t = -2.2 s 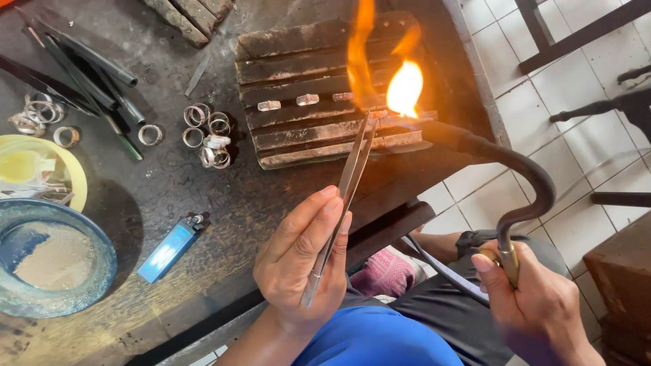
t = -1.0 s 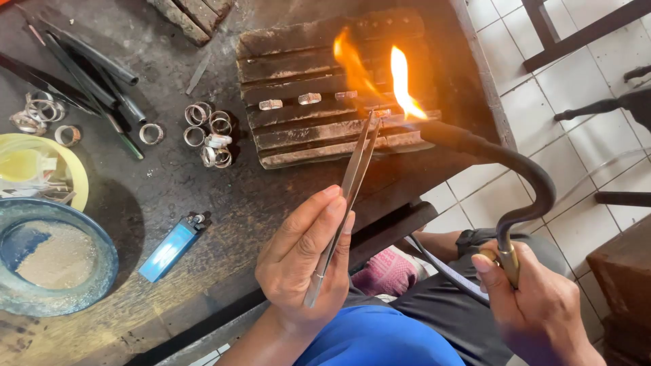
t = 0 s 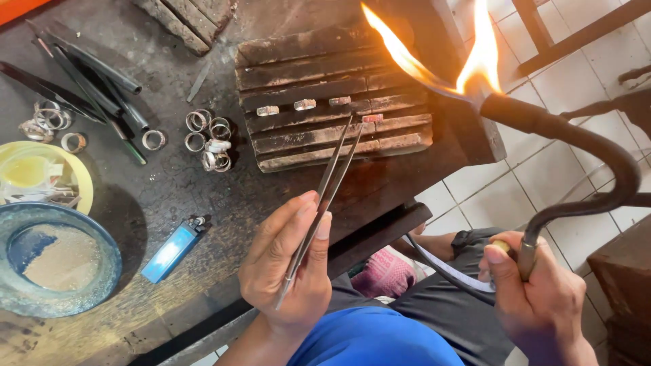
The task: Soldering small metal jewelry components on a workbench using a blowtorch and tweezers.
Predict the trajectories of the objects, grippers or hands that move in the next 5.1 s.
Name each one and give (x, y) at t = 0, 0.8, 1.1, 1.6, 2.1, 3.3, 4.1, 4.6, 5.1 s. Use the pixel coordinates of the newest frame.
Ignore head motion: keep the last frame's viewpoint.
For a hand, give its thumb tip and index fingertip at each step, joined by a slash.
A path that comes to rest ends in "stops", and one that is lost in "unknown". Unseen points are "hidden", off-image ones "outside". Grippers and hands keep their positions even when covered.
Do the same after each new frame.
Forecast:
metal tweezers: (319, 211) (314, 210) (320, 207) (326, 198) (331, 207) (318, 197) (359, 211) (346, 218) (343, 232)
gooseneck blowtorch: (623, 171) (541, 141) (523, 156) (538, 152) (549, 155) (531, 161) (553, 160) (526, 143) (513, 129)
silver ring: (372, 118) (372, 118) (372, 118) (372, 118) (372, 118) (380, 117) (375, 115) (369, 122) (369, 138)
left hand: (325, 221)/(312, 208) (324, 220)/(309, 204) (333, 214)/(319, 199) (338, 203)/(327, 185) (339, 209)/(333, 196) (331, 189)/(325, 174) (360, 219)/(368, 208) (344, 227)/(352, 211) (343, 238)/(348, 229)
right hand: (498, 248)/(492, 250) (468, 229)/(464, 234) (464, 239)/(462, 236) (472, 237)/(468, 237) (476, 238)/(473, 239) (472, 242)/(468, 239) (483, 238)/(479, 235) (473, 236)/(472, 235) (466, 229)/(462, 230)

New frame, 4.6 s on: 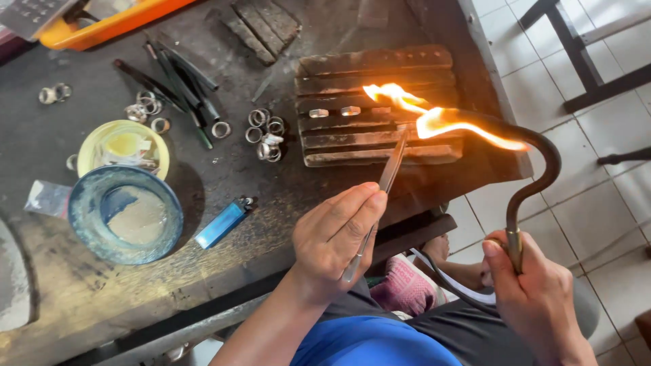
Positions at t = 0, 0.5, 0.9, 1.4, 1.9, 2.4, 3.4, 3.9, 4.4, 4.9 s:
metal tweezers: (376, 203) (373, 215) (373, 211) (369, 200) (372, 199) (375, 199) (343, 178) (315, 141) (370, 75) (341, 215)
gooseneck blowtorch: (552, 165) (539, 150) (531, 176) (534, 190) (546, 178) (517, 178) (560, 171) (571, 167) (596, 171) (588, 169)
silver ring: (405, 127) (403, 141) (410, 131) (408, 126) (411, 124) (417, 124) (406, 125) (405, 131) (410, 148) (403, 146)
left hand: (374, 212)/(383, 197) (372, 221)/(378, 211) (377, 217)/(377, 207) (373, 208)/(368, 197) (378, 205)/(375, 194) (380, 200)/(376, 191) (351, 179)/(346, 166) (319, 141)/(324, 135) (382, 104)/(384, 114) (339, 213)/(349, 209)
right hand: (494, 249)/(492, 249) (486, 241)/(484, 242) (488, 254)/(492, 254) (486, 259)/(491, 262) (489, 249)/(491, 249) (487, 248)/(508, 267) (493, 244)/(493, 255) (499, 245)/(496, 249) (507, 253)/(505, 260) (501, 249)/(499, 254)

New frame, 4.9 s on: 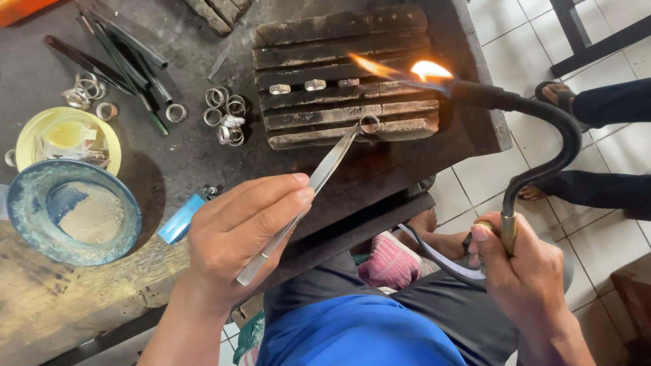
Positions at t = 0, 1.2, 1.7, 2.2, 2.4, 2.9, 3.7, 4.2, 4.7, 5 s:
metal tweezers: (302, 205) (265, 51) (292, 43) (259, 189) (297, 191) (309, 174) (311, 170) (302, 175) stops
gooseneck blowtorch: (572, 138) (572, 137) (573, 136) (491, 155) (560, 137) (551, 135) (524, 135) (518, 146) (513, 153) (519, 154)
silver ring: (369, 124) (359, 99) (365, 106) (362, 97) stops
left hand: (300, 203)/(309, 198) (300, 76)/(302, 63) (319, 72)/(328, 62) (267, 188)/(261, 171) (307, 193)/(296, 179) (317, 178)/(307, 163) (320, 174)/(310, 159) (309, 180)/(298, 166) (310, 180)/(300, 168) (313, 180)/(303, 169)
right hand: (481, 226)/(480, 231) (483, 228)/(480, 234) (483, 228)/(480, 233) (453, 234)/(454, 232) (472, 224)/(470, 227) (470, 222)/(469, 230) (459, 221)/(460, 229) (457, 229)/(458, 230) (455, 233)/(460, 240) (458, 231)/(455, 240)

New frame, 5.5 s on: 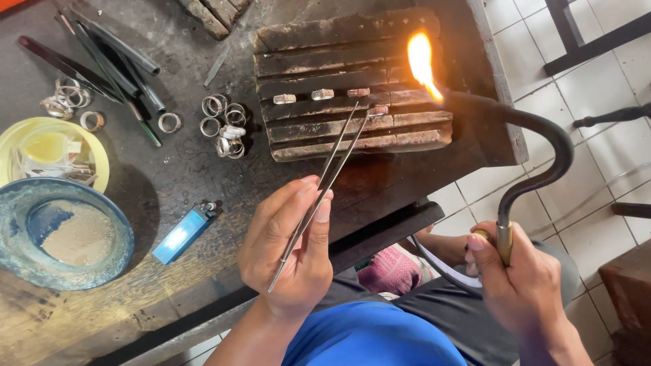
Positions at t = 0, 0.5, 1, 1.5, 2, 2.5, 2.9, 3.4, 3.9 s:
metal tweezers: (316, 199) (329, 198) (325, 197) (319, 203) (318, 207) (323, 213) (322, 213) (329, 212) (327, 204)
gooseneck blowtorch: (564, 151) (538, 161) (545, 157) (513, 168) (523, 166) (526, 169) (530, 165) (520, 166) (516, 166)
left hand: (324, 205)/(314, 191) (336, 205)/(328, 191) (331, 203)/(323, 188) (326, 207)/(319, 192) (324, 212)/(316, 198) (327, 218)/(320, 207) (327, 218)/(319, 204) (334, 217)/(327, 206) (332, 210)/(324, 195)
right hand: (479, 238)/(477, 240) (470, 242)/(468, 247) (477, 242)/(475, 242) (462, 246)/(464, 252) (466, 243)/(468, 253) (465, 244)/(464, 251) (469, 243)/(468, 248) (467, 245)/(468, 250) (464, 242)/(465, 243)

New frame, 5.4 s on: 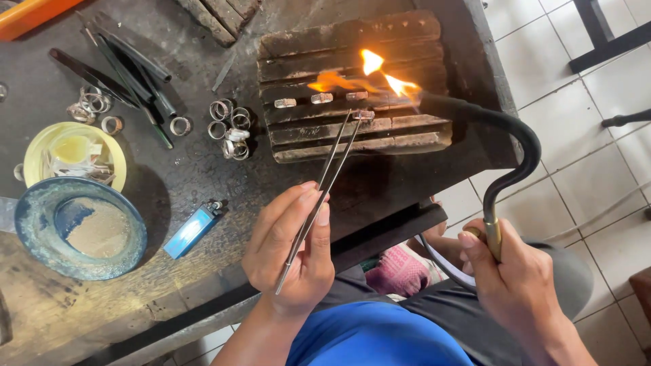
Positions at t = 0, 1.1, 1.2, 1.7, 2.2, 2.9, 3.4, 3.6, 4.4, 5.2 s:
metal tweezers: (316, 203) (323, 204) (323, 204) (327, 196) (321, 197) (319, 205) (316, 219) (321, 214) outside (191, 250)
gooseneck blowtorch: (532, 149) (498, 167) (499, 168) (489, 153) (487, 155) (499, 156) (548, 140) (550, 144) (498, 200) (520, 146)
silver ring: (363, 115) (363, 115) (363, 115) (363, 115) (363, 115) (363, 115) (363, 115) (363, 123) (17, 150) hidden
left hand: (321, 207)/(314, 196) (327, 209)/(320, 195) (327, 209)/(320, 195) (333, 203)/(325, 189) (329, 203)/(318, 190) (324, 211)/(316, 198) (322, 223)/(315, 213) (328, 218)/(321, 208) outside (199, 246)/(187, 237)
right hand: (470, 237)/(471, 239) (457, 247)/(461, 244) (457, 247)/(460, 242) (456, 238)/(460, 239) (454, 239)/(459, 239) (457, 242)/(460, 236) (472, 236)/(472, 239) (475, 239)/(474, 247) (457, 235)/(453, 251) (459, 242)/(461, 246)

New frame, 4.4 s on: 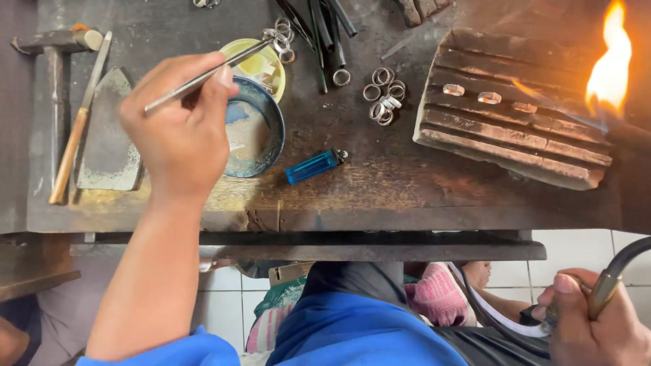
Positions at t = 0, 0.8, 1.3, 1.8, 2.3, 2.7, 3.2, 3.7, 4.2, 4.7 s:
metal tweezers: (209, 75) (366, 166) (409, 168) (445, 168) (424, 159) (419, 156) (420, 152) (431, 165) (430, 159) hidden
gooseneck blowtorch: (633, 252) outside (648, 195) outside (639, 195) (642, 188) (645, 180) (633, 185) (636, 185) (635, 180)
left hand: (223, 68)/(224, 63) (371, 165)/(369, 153) (411, 173)/(412, 162) (449, 177)/(456, 160) (429, 165)/(432, 148) (425, 162)/(427, 143) (426, 156)/(427, 140) (436, 169)/(443, 153) (435, 164)/(440, 147) outside
right hand: (566, 269)/(552, 284) (555, 280)/(553, 287) (559, 279)/(566, 273) (562, 283)/(562, 290) (548, 287)/(552, 295) (559, 290)/(583, 319) (566, 283)/(588, 309) (555, 288)/(575, 312) (558, 290)/(581, 314) (565, 284)/(581, 312)

